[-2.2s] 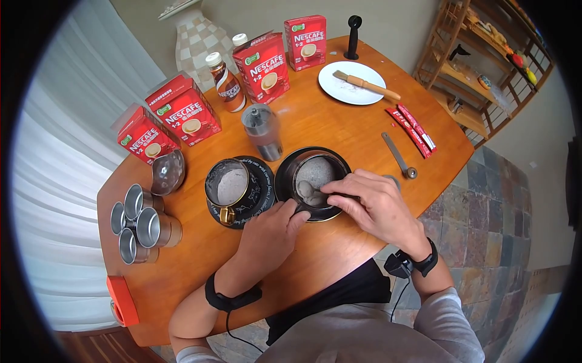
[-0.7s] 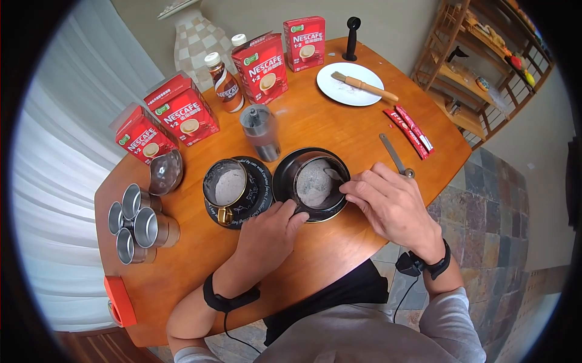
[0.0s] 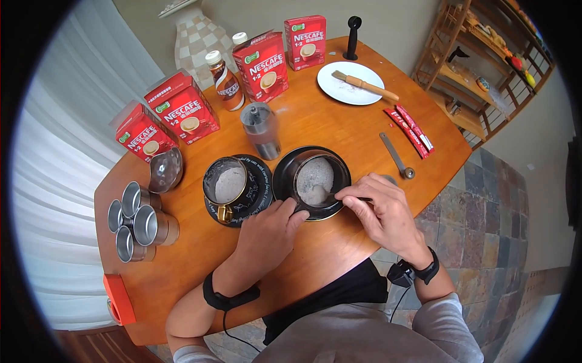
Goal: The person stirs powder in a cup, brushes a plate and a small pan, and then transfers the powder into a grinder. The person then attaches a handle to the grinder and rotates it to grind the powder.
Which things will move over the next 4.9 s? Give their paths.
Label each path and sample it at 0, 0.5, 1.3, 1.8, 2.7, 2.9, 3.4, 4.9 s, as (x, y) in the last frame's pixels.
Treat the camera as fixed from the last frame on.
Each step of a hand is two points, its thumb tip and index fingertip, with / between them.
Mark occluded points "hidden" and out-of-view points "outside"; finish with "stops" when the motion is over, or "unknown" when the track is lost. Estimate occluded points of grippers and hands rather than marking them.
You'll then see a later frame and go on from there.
small spoon with black handle: (331, 195) (328, 189) (325, 185) (324, 185) (338, 171) (338, 169) (307, 147) (320, 168)
plain black cup: (316, 181) (316, 180) (316, 179) (316, 179) (313, 176) (308, 174) (305, 173) (309, 178)
right hand: (345, 201)/(344, 197) (341, 190)/(333, 187) (337, 183)/(330, 180) (337, 182)/(328, 183) (350, 165)/(341, 165) (353, 158)/(343, 161) (328, 133)/(316, 135) (335, 182)/(331, 172)

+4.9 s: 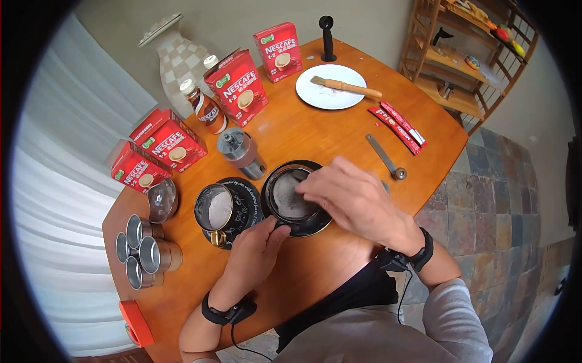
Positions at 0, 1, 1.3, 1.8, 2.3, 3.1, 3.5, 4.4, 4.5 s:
small spoon with black handle: (296, 188) (300, 212) (294, 206) (296, 183) (292, 187) (291, 207) (303, 201) (313, 210) (308, 214)
plain black cup: (294, 194) (296, 194) (295, 194) (295, 196) (296, 196) (295, 196) (300, 198) (305, 201) (305, 201)
right hand: (314, 200)/(307, 191) (328, 220)/(309, 213) (321, 215)/(308, 207) (306, 191)/(306, 180) (309, 202)/(306, 193) (312, 212)/(308, 205) (324, 216)/(320, 206) (335, 230)/(329, 221) (328, 227)/(325, 220)

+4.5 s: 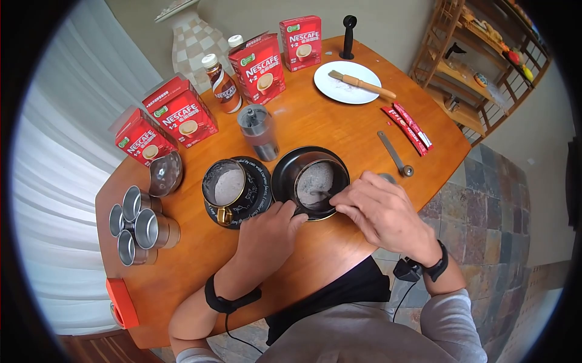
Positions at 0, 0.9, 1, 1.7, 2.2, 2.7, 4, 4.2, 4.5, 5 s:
small spoon with black handle: (326, 195) (316, 198) (323, 191) (334, 162) (213, 197) (218, 201) (312, 190) (316, 171) (318, 174) (313, 177)
plain black cup: (318, 185) (317, 182) (316, 182) (305, 175) (305, 169) hidden (308, 176) (309, 178) stops
left hand: (301, 217)/(289, 217) (304, 217)/(290, 218) (305, 217)/(289, 218) (295, 202)/(287, 215) (294, 206)/(291, 202) (290, 209)/(290, 210) (294, 204)/(285, 212) (296, 208)/(287, 211) stops
right hand: (344, 209)/(343, 202) (330, 200)/(328, 196) (337, 185)/(330, 186) (360, 144)/(348, 150) (225, 194)/(219, 188) (233, 195)/(228, 191) (330, 197)/(326, 186) (329, 189)/(326, 179) (330, 187)/(329, 177) (328, 199)/(324, 188)

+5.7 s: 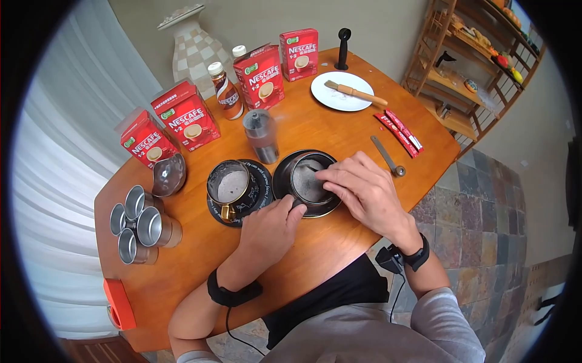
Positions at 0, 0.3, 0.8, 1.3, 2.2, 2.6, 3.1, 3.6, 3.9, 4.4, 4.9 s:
small spoon with black handle: (314, 171) (315, 194) (322, 166) (313, 187) (316, 169) (318, 192) (317, 186) (316, 188) (316, 187) (316, 191) (310, 173)
right hand: (330, 191)/(325, 179) (333, 206)/(327, 195) (330, 170)/(334, 165) (326, 191)/(325, 184) (328, 178)/(328, 171) (332, 195)/(331, 188) (333, 195)/(332, 188) (331, 196)/(329, 190) (332, 196)/(329, 190) (331, 200)/(327, 193) (325, 188)/(321, 178)

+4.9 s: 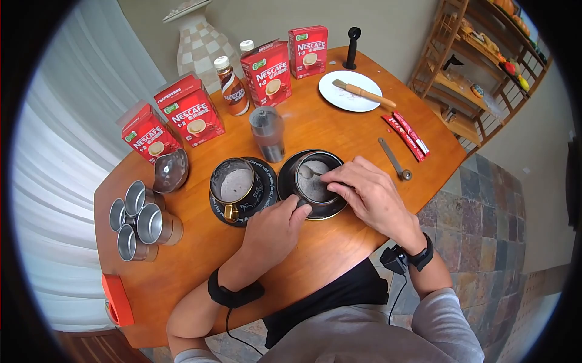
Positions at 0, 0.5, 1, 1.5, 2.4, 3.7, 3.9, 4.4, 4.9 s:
small spoon with black handle: (317, 175) (317, 192) (326, 179) (320, 185) (325, 197) (318, 185) (321, 183) (328, 186) (327, 196)
right hand: (332, 190)/(329, 181) (334, 199)/(330, 190) (338, 190)/(336, 184) (336, 195)/(333, 187) (338, 205)/(336, 198) (331, 193)/(327, 187) (335, 192)/(331, 185) (343, 200)/(341, 193) (344, 206)/(342, 199)

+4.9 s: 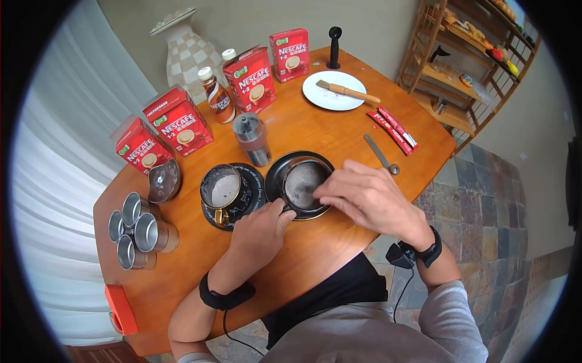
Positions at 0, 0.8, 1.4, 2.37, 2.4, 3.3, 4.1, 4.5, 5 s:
small spoon with black handle: (310, 195) (308, 197) (320, 183) (310, 200) (310, 200) (330, 173) (326, 170) stops
right hand: (327, 204)/(325, 197) (323, 208)/(322, 202) (338, 199)/(333, 191) (321, 205)/(320, 201) (321, 204)/(319, 200) (336, 164)/(325, 166) (332, 160)/(323, 162) (341, 155)/(332, 158) (339, 153)/(329, 156)

